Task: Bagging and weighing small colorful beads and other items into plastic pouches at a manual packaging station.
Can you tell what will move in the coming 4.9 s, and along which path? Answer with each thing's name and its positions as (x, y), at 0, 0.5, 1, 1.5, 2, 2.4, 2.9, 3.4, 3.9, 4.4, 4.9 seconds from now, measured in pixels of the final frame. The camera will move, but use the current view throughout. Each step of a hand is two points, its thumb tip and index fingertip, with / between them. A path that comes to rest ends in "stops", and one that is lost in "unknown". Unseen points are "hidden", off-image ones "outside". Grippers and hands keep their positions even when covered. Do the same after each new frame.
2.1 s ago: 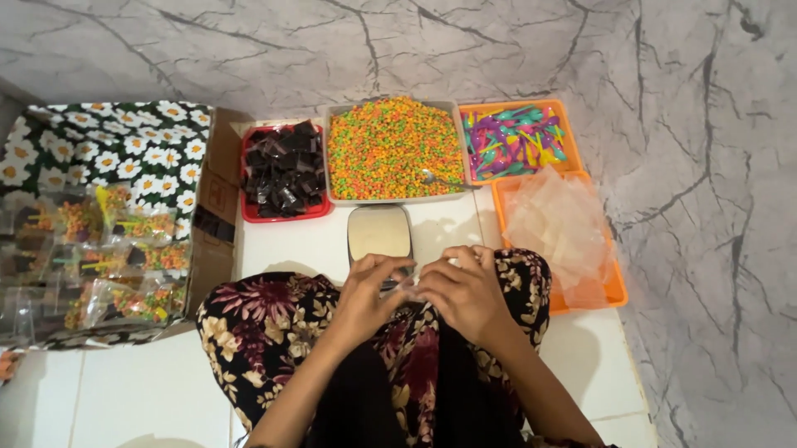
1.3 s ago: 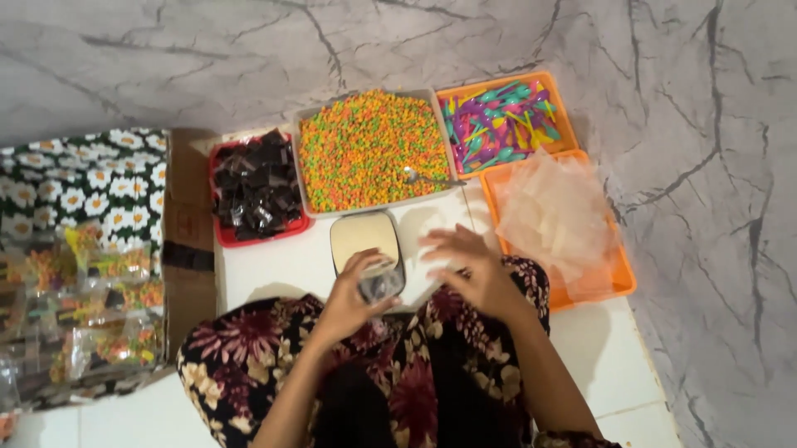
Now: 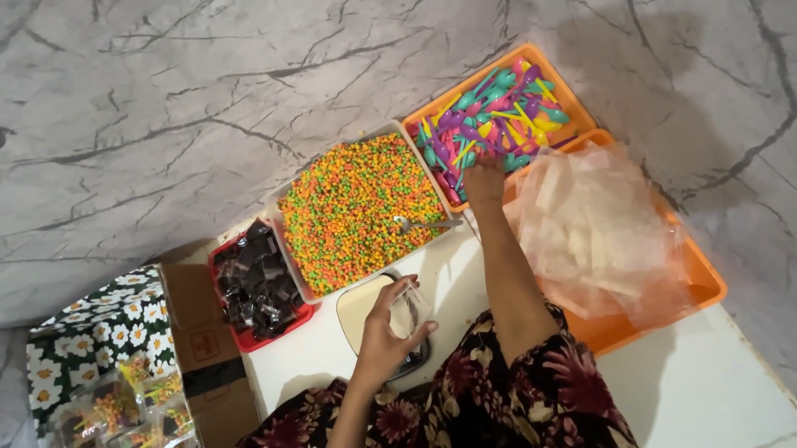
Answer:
clear plastic pouch: (408, 311) (392, 331) (361, 386) (319, 443) outside (302, 431) (308, 409) (312, 377) (340, 343) (330, 282) (343, 252)
small teal plastic spoon: hidden (477, 157) (427, 222) (320, 429) outside (299, 430) (308, 409) (311, 377) (342, 348) hidden hidden
metal spoon: (423, 225) (423, 225) (423, 225) (423, 225) (423, 225) (423, 225) (423, 225) (429, 218) (401, 225) (403, 211) (365, 233)
left hand: (434, 328)/(413, 278) (417, 342)/(393, 294) (388, 403)/(357, 347) outside/(304, 411) (333, 434)/(290, 414) (332, 413)/(295, 406) (330, 401)/(291, 390) (335, 372)/(300, 354) (363, 346)/(326, 319) (352, 296)/(314, 266) (364, 263)/(326, 239)
right hand: (474, 170)/(477, 170) (497, 164)/(490, 156) (429, 236)/(437, 184) (322, 435)/(315, 378) outside (292, 441)/outside (388, 284)/(386, 278) (453, 213)/(456, 208) (407, 213)/(402, 212) (423, 198)/(422, 192) (385, 212)/(383, 199)

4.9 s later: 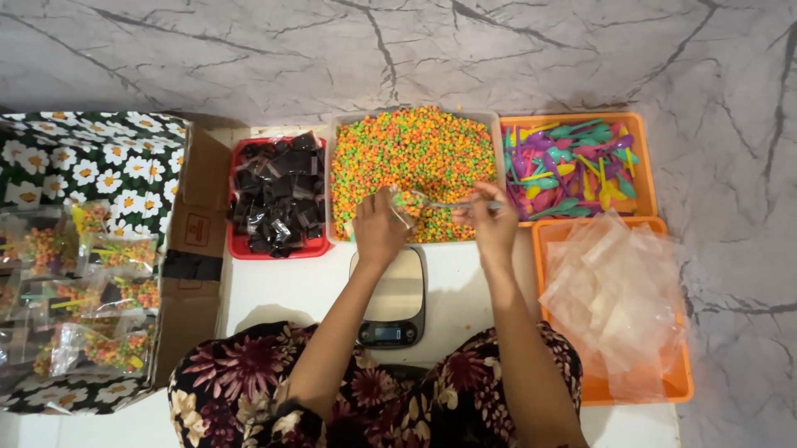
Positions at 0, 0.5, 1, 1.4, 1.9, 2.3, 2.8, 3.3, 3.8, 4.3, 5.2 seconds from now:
clear plastic pouch: (398, 210) (398, 208) (398, 215) (406, 207) (388, 204) (388, 214) (406, 206) (388, 199) (384, 199) (405, 199) (390, 235)
metal spoon: (442, 205) (510, 190) (470, 208) (451, 199) (490, 205) (457, 213) (441, 200) (487, 192) (462, 198) (422, 201) (433, 203)
left hand: (412, 231)/(389, 190) (417, 223)/(394, 189) (410, 235)/(392, 193) (422, 224)/(397, 185) (404, 215)/(382, 187) (394, 232)/(379, 192) (424, 222)/(400, 181) (409, 191)/(381, 157) (407, 215)/(379, 172) (422, 216)/(401, 174) (391, 246)/(380, 209)
right hand: (477, 196)/(478, 183) (521, 185)/(522, 173) (500, 196)/(504, 189) (482, 190)/(486, 174) (504, 191)/(504, 181) (481, 201)/(484, 193) (461, 193)/(465, 181) (511, 190)/(512, 175) (495, 192)/(496, 185) (438, 209)/(436, 187) (438, 241)/(446, 204)

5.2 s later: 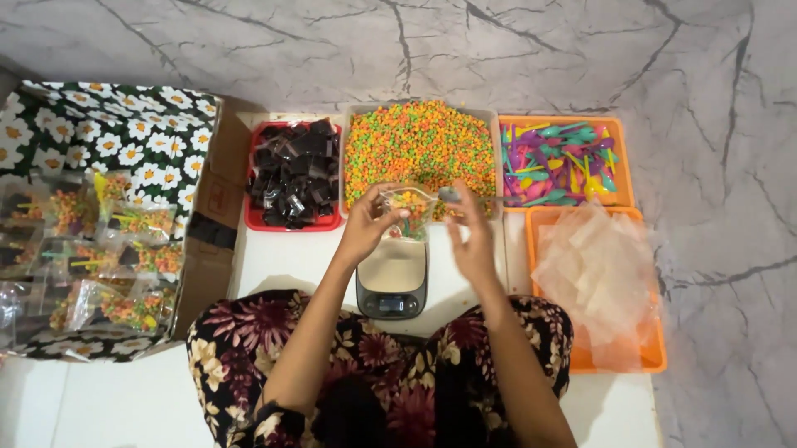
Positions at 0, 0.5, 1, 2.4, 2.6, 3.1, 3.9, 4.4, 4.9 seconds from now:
clear plastic pouch: (406, 212) (389, 259) (405, 255) (399, 254) (399, 254) (399, 254) (380, 235) (346, 227) (333, 221)
small teal plastic spoon: (405, 224) (391, 264) (404, 255) (396, 256) (396, 256) (396, 256) hidden hidden hidden
metal spoon: (438, 195) (471, 190) stops
left hand: (411, 215)/(402, 183) (390, 262)/(385, 218) (287, 267)/(269, 237) (306, 291)/(301, 266) (306, 290)/(302, 266) (308, 290)/(303, 267) (311, 281)/(308, 261) (276, 233)/(273, 239) (270, 213)/(266, 206)
right hand: (452, 213)/(462, 178) (404, 260)/(400, 259) (431, 256)/(429, 252) (452, 258)/(462, 249) (452, 258)/(461, 249) (433, 259)/(441, 253) (396, 236)/(393, 231) (362, 225)/(360, 220) (346, 220)/(345, 216)

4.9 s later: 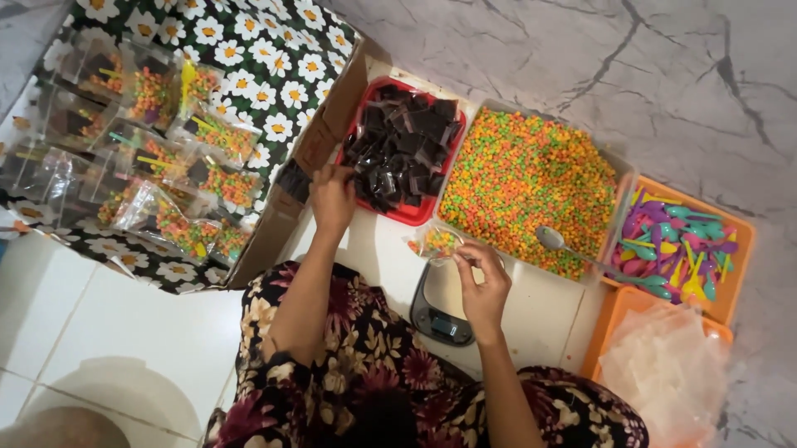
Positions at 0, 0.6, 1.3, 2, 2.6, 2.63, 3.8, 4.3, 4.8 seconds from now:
clear plastic pouch: (437, 244) (422, 240) (461, 296) (491, 401) (485, 410) (484, 409) (480, 416) (482, 426) (478, 436)
small dark brown sachet: hidden (350, 164) (459, 282) (498, 420) hidden hidden (469, 420) (483, 437) outside
left hand: (352, 185)/(352, 175) (352, 172)/(348, 167) (439, 271)/(444, 267) (498, 417)/(509, 414) (485, 425)/(489, 422) (485, 421)/(488, 419) (477, 416)/(474, 388) (472, 436)/(487, 411) (477, 444)/(495, 429)
right hand: (456, 253)/(458, 249) (442, 248)/(443, 243) (480, 310)/(486, 308) (509, 422)/(515, 429) (500, 430)/(502, 447) (500, 430)/(501, 447) outside outside outside

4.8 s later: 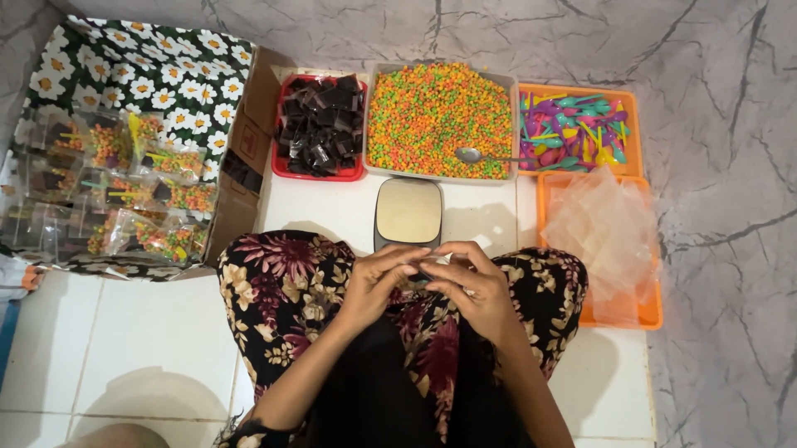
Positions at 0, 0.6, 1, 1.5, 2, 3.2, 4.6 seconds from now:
clear plastic pouch: (420, 270) (425, 271) (437, 270) (440, 278) (446, 275) (455, 270) (455, 270)
left hand: (415, 269)/(426, 254) (424, 264)/(437, 256) (436, 277)/(439, 260) (435, 285)/(433, 269) (442, 278)/(441, 269) (450, 274)/(447, 264) (455, 273)/(446, 267)
right hand: (429, 280)/(419, 262) (427, 286)/(419, 268) (434, 285)/(430, 275) (444, 280)/(458, 264) (450, 275)/(469, 265) (472, 270)/(495, 261) (461, 274)/(486, 280)

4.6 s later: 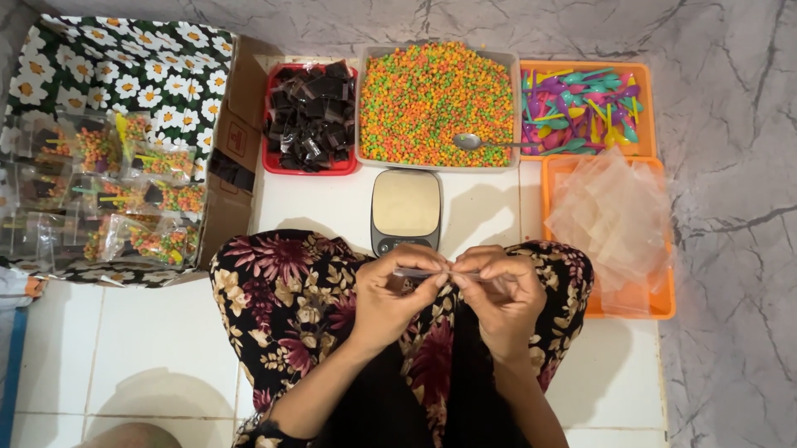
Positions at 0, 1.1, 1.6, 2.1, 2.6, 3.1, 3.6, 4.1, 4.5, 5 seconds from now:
clear plastic pouch: (448, 276) (228, 243) (87, 252) (91, 247) (107, 248) stops
small dark brown sachet: hidden (179, 260) (54, 265) hidden hidden hidden hidden hidden hidden hidden
clear plastic pouch: hidden hidden hidden hidden hidden hidden hidden (630, 234) (646, 225) (506, 265)
left hand: (450, 277)/(440, 271) (162, 253)/(160, 251) (39, 268)/(19, 267) (90, 251)/(37, 248) (304, 229)/(289, 208) (360, 255)/(356, 250) (362, 258)/(351, 258) (365, 259)/(358, 254) (439, 256)/(436, 233) (500, 265)/(496, 219)
right hand: (457, 276)/(484, 282) (468, 220)/(473, 205) (471, 221)/(477, 210) (465, 223)/(469, 213) (462, 224)/(464, 212) (604, 236)/(615, 222) (636, 251)/(665, 237) (633, 232)/(642, 221) (659, 231)/(663, 221) (517, 255)/(525, 244)

